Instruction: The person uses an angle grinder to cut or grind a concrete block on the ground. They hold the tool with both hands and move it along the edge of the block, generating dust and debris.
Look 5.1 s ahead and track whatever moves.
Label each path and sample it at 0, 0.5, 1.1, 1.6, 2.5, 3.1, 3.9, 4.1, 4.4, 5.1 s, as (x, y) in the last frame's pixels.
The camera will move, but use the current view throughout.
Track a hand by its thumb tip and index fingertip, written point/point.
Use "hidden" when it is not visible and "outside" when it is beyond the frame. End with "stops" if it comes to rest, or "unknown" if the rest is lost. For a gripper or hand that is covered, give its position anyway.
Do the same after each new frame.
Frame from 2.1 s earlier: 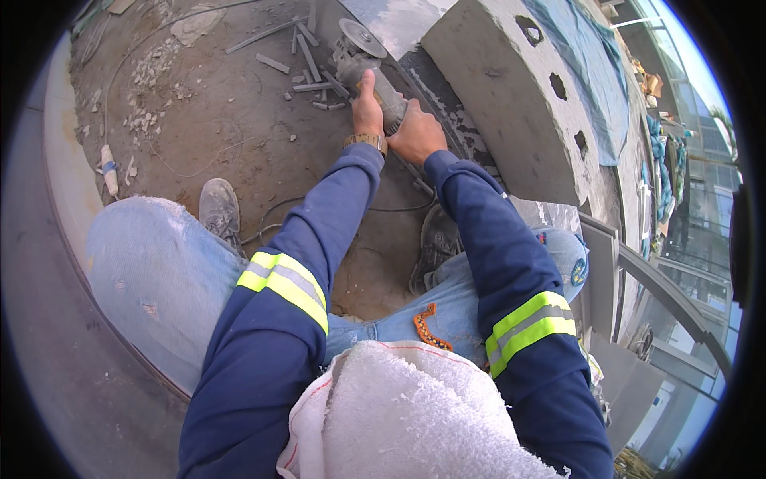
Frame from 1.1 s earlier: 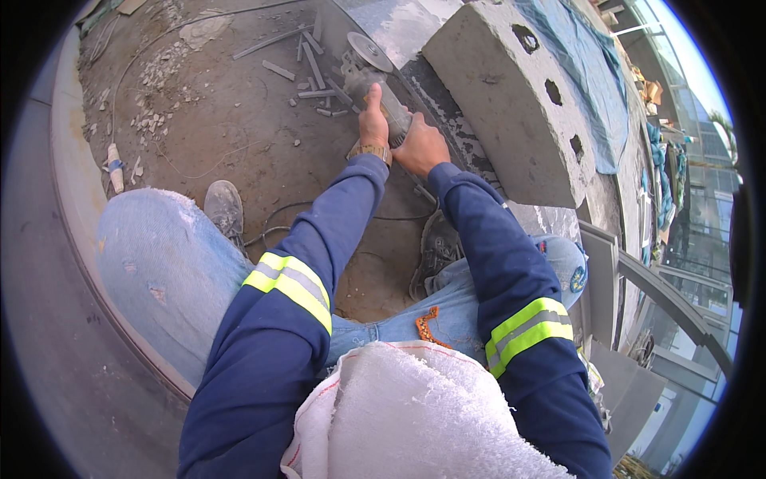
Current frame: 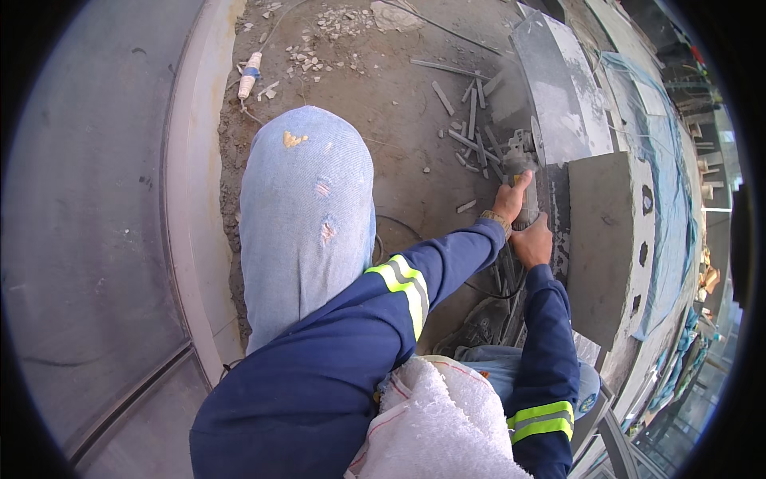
dusty grey angle grinder: (523, 177) (525, 173) (526, 170) (526, 166) (527, 162) (527, 157) (523, 154) (524, 156) (526, 162) (525, 168)
left hand: (527, 172)/(529, 191) (531, 169)/(531, 187) (531, 164)/(530, 186) (530, 163)/(530, 183) (526, 157)/(529, 178) (526, 154)/(529, 173) (525, 151)/(526, 173) (523, 153)/(525, 174) (525, 157)/(523, 182) (524, 166)/(526, 184)
right hand: (506, 225)/(539, 218) (508, 221)/(541, 216) (509, 217)/(540, 212) (508, 214)/(539, 209) (506, 209)/(539, 206) (508, 204)/(540, 202) (505, 203)/(538, 200) (504, 206)/(538, 204) (505, 212)/(539, 208) (505, 221)/(539, 217)

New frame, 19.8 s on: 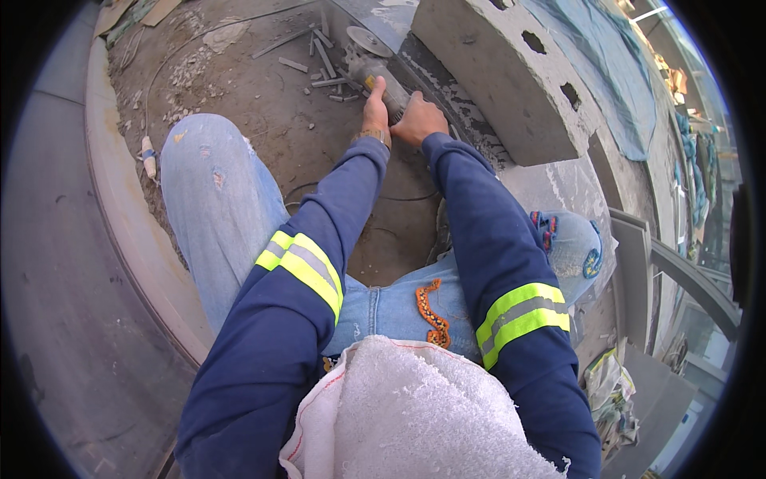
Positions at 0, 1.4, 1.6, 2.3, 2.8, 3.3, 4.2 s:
left hand: (375, 77)/(386, 82) (377, 75)/(389, 82) (375, 73)/(386, 80) (366, 63)/(385, 69) (368, 69)/(390, 75) (368, 72)/(390, 78) (374, 74)/(396, 79)

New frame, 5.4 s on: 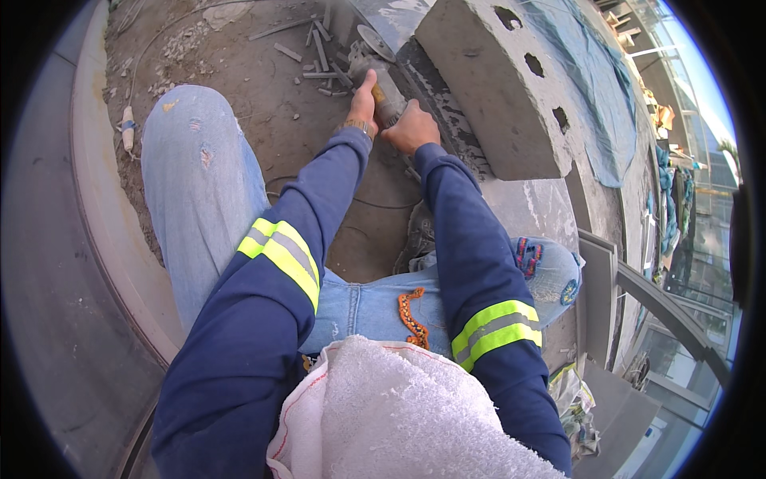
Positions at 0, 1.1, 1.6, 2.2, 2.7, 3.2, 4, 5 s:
right hand: (386, 134)/(412, 111) (378, 120)/(408, 101) (381, 128)/(410, 108) (385, 136)/(412, 116) (388, 140)/(414, 119) (392, 144)/(418, 123) (392, 145)/(419, 123) (389, 140)/(416, 120)

